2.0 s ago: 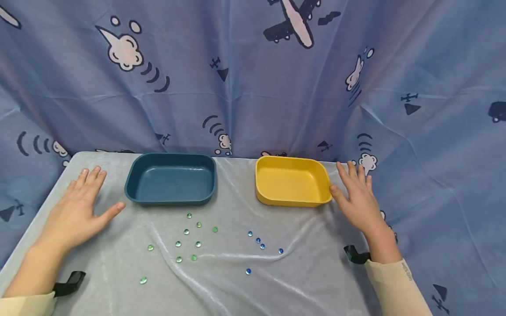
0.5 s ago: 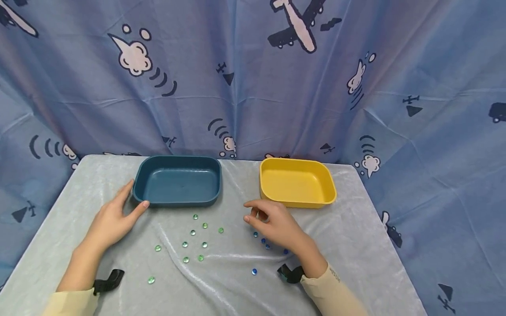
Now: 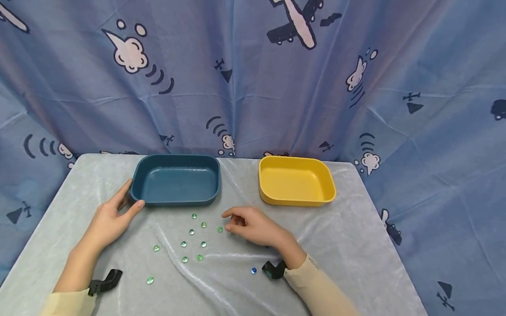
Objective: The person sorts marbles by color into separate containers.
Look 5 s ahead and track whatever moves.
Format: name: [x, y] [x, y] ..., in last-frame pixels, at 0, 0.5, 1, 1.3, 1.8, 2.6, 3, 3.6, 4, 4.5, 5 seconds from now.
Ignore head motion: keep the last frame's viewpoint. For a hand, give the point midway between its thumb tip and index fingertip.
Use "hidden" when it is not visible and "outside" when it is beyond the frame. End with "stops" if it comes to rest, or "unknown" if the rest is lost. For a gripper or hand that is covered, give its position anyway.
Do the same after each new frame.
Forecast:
green glass marble: [220, 229] [221, 228] [220, 228] [220, 228] [223, 227] [217, 207] [216, 189] [211, 189] [181, 180] stops
right hand: [232, 223] [225, 229] [226, 230] [226, 231] [229, 229] [224, 208] [221, 191] [218, 191] [219, 191] [217, 193] [215, 201]

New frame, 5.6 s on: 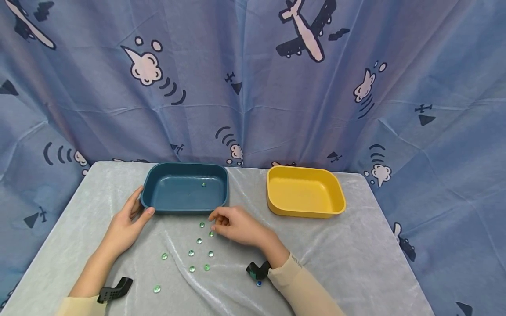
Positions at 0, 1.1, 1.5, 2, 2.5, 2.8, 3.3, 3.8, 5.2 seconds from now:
green glass marble: [211, 233] [212, 234] [212, 233] [210, 233] [205, 228] [202, 224] [202, 206] [206, 192] [201, 206]
right hand: [219, 225] [217, 236] [217, 236] [216, 236] [211, 230] [211, 225] [209, 209] [213, 192] [214, 194]

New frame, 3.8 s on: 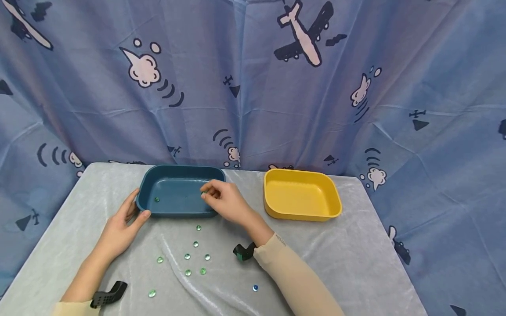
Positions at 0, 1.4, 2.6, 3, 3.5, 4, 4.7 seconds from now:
green glass marble: [203, 194] [199, 208] [199, 208] [199, 208] hidden hidden hidden
right hand: [210, 194] [211, 196] [203, 226] [202, 230] stops

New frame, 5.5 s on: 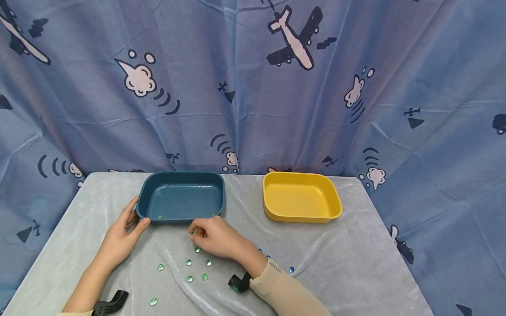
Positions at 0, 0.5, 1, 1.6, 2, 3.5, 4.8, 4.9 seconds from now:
green glass marble: [194, 233] [193, 230] [192, 223] [194, 201] [199, 195] [173, 215] hidden hidden
right hand: [199, 235] [198, 233] [198, 225] [198, 203] [202, 199] [207, 208] [200, 237] [201, 239]

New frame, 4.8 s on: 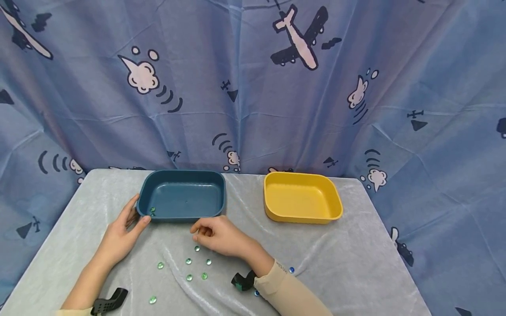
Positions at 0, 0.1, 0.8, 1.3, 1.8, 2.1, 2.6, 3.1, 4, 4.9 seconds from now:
green glass marble: [197, 248] [197, 248] [197, 248] [196, 247] [196, 249] [196, 246] [192, 244] [190, 233] [199, 200] [192, 209]
right hand: [201, 236] [202, 238] [202, 245] [201, 250] [202, 251] [201, 250] [197, 247] [195, 237] [204, 202] [209, 198]

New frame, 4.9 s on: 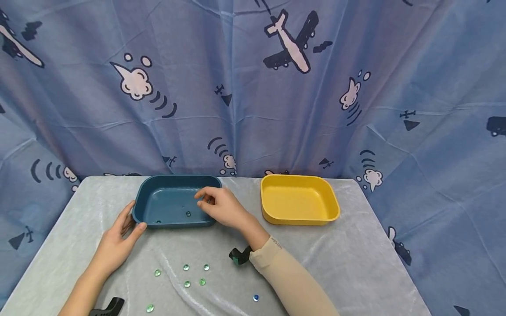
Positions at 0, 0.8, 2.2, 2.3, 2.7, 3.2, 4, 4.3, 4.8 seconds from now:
green glass marble: [150, 308] [150, 308] [150, 308] [150, 308] [150, 306] [149, 304] [149, 307] [149, 304] [151, 277]
right hand: [205, 202] [199, 207] [151, 286] [150, 291] [147, 308] [153, 312] [155, 312] [154, 310] [156, 282]

